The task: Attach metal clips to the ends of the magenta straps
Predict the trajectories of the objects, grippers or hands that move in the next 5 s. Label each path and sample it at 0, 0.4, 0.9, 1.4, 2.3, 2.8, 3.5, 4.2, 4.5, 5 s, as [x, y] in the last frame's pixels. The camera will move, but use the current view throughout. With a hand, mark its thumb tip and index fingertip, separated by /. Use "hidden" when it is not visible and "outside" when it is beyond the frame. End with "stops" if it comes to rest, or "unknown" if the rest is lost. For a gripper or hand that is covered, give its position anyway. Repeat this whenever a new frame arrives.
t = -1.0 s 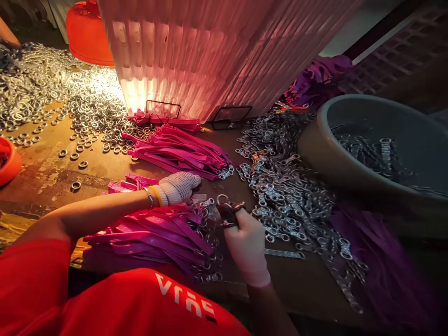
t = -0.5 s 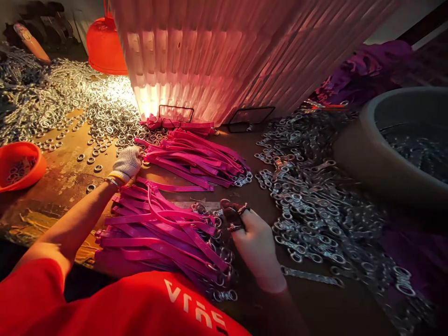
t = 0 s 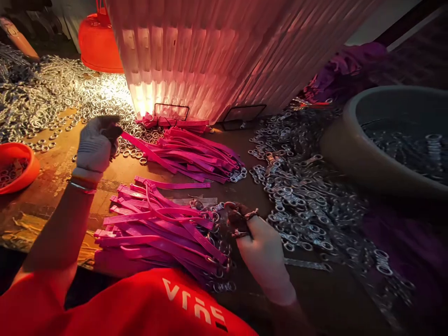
magenta strap: [170, 171] [175, 193] [187, 186] [192, 188] [190, 188] [183, 208] [195, 234] hidden hidden hidden
bunch of metal clips: [239, 219] [228, 223] [211, 218] [209, 217] [207, 216] [201, 219] [274, 214] [203, 224] [204, 225] [194, 240]
small metal rings: hidden hidden hidden hidden hidden hidden [169, 222] [165, 236] hidden hidden
right hand: [234, 219]/[228, 220] [233, 239]/[217, 222] [214, 228]/[207, 230] unknown

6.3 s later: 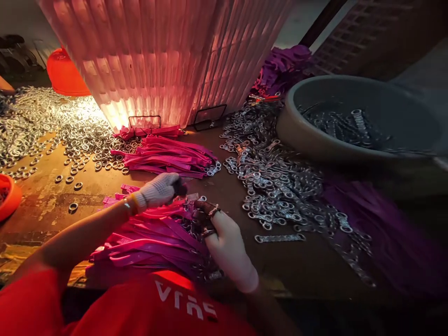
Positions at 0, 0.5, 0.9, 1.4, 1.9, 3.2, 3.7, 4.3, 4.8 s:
magenta strap: [150, 189] [149, 198] [146, 195] [157, 210] [178, 232] hidden hidden hidden hidden
magenta strap: hidden hidden hidden hidden hidden hidden [176, 173] [175, 173] [158, 191]
bunch of metal clips: [206, 217] [183, 213] [177, 221] [178, 222] [250, 199] [198, 215] [202, 224] [202, 220] [184, 215]
left hand: [184, 188]/[184, 192] [170, 226]/[171, 230] [166, 224]/[163, 232] [149, 216]/[153, 216] [151, 188]/[165, 200] unknown
right hand: [207, 224]/[193, 204] [189, 227]/[183, 224] [183, 232]/[179, 228] [175, 232]/[181, 227] [249, 201]/[243, 197] [192, 215]/[187, 212] [199, 225]/[189, 218] [200, 224]/[188, 209] [190, 222]/[186, 223]

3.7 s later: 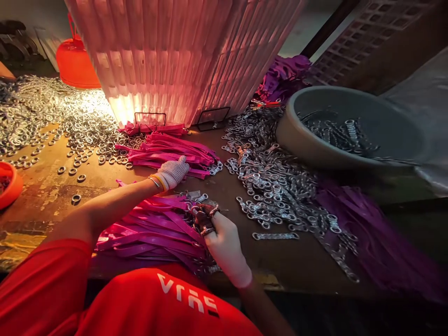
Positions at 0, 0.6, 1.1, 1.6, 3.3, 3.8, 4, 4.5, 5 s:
magenta strap: [178, 169] [179, 169] [163, 184] [160, 184] hidden hidden hidden hidden hidden
bunch of metal clips: [204, 217] [205, 213] [187, 209] [185, 209] [216, 192] [186, 221] [191, 225] [185, 226] [188, 231]
small metal rings: hidden hidden hidden hidden [162, 221] [164, 231] [164, 235] hidden hidden
left hand: [186, 167]/[182, 165] [182, 174]/[184, 176] [184, 203]/[173, 212] [176, 214]/[175, 220] [170, 223]/[178, 188] [175, 224]/[174, 191] [171, 236]/[177, 189] [174, 218]/[170, 208] [183, 223]/[185, 209]
right hand: [201, 218]/[192, 211] [203, 217]/[191, 202] [193, 215]/[188, 216] [191, 224]/[184, 216] [213, 194]/[203, 182] [182, 231]/[166, 216] [181, 225]/[171, 215] [179, 224]/[173, 223] [183, 230]/[179, 233]

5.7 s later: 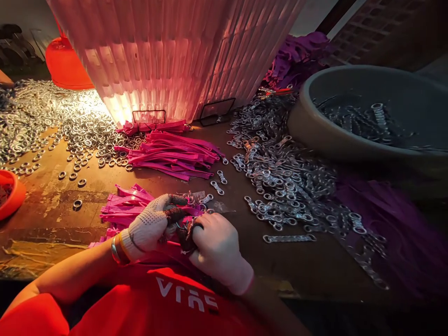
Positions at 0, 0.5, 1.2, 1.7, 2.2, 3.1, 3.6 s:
magenta strap: hidden [181, 170] [172, 180] [148, 202] [151, 205] [168, 223] hidden
bunch of metal clips: [189, 230] [229, 207] [190, 207] [186, 226] [186, 232] [194, 237] [215, 186]
left hand: [190, 208]/[191, 204] [186, 180]/[187, 180] [153, 184]/[153, 189] [182, 239]/[176, 242] unknown
right hand: [190, 234]/[193, 240] [223, 205]/[215, 200] [191, 214]/[174, 202] [192, 232]/[187, 236] [191, 245]/[188, 240] [198, 235]/[199, 232] [218, 193]/[215, 190]

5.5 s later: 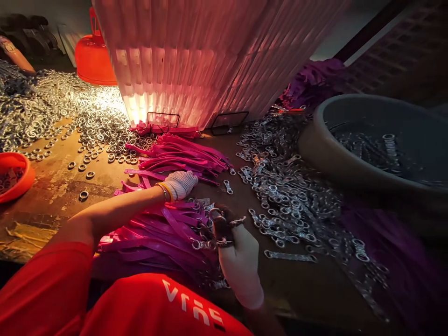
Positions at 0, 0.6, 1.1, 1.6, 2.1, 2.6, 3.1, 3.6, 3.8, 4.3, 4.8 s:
magenta strap: hidden [155, 189] [162, 201] [166, 223] hidden hidden hidden hidden hidden hidden hidden
magenta strap: hidden hidden hidden hidden hidden hidden hidden hidden [193, 172] [192, 194] [178, 212]
bunch of metal clips: [220, 229] [198, 220] [189, 232] [190, 246] [229, 181] [193, 232] [187, 237] [229, 234] [223, 236] [207, 232] [193, 243]
small metal rings: hidden hidden hidden hidden [166, 218] [169, 230] hidden hidden hidden hidden hidden
right hand: [220, 224]/[210, 213] [201, 231]/[194, 226] [199, 249]/[190, 241] [187, 249]/[193, 248] [229, 190]/[231, 186] [184, 230]/[182, 208] [190, 250]/[182, 242] [225, 236]/[215, 232] [222, 237]/[212, 237] [209, 240]/[197, 232] [201, 251]/[196, 256]

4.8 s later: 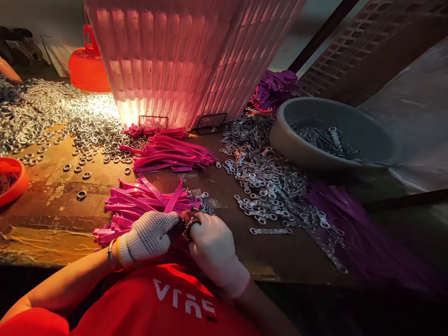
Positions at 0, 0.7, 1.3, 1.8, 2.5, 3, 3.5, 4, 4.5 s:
magenta strap: [174, 199] [168, 199] [168, 199] [173, 202] [172, 197] [188, 192] [177, 201] [159, 189] hidden
bunch of metal clips: [189, 224] [183, 225] [185, 227] [177, 231] [201, 227] [214, 226] [213, 230] [192, 228] [199, 218]
left hand: [167, 233]/[175, 233] [168, 229]/[172, 234] [167, 229]/[173, 232] [166, 234]/[168, 243] [174, 231]/[184, 231] [195, 211]/[193, 210] [131, 180]/[120, 169] [184, 221]/[180, 227] [176, 189]/[175, 188]
right hand: [197, 230]/[193, 234] [195, 238]/[186, 233] [191, 236]/[177, 230] [186, 237]/[185, 241] [191, 222]/[194, 237] [206, 216]/[202, 226] [205, 225]/[200, 233] [193, 232]/[189, 232] [203, 221]/[188, 206]

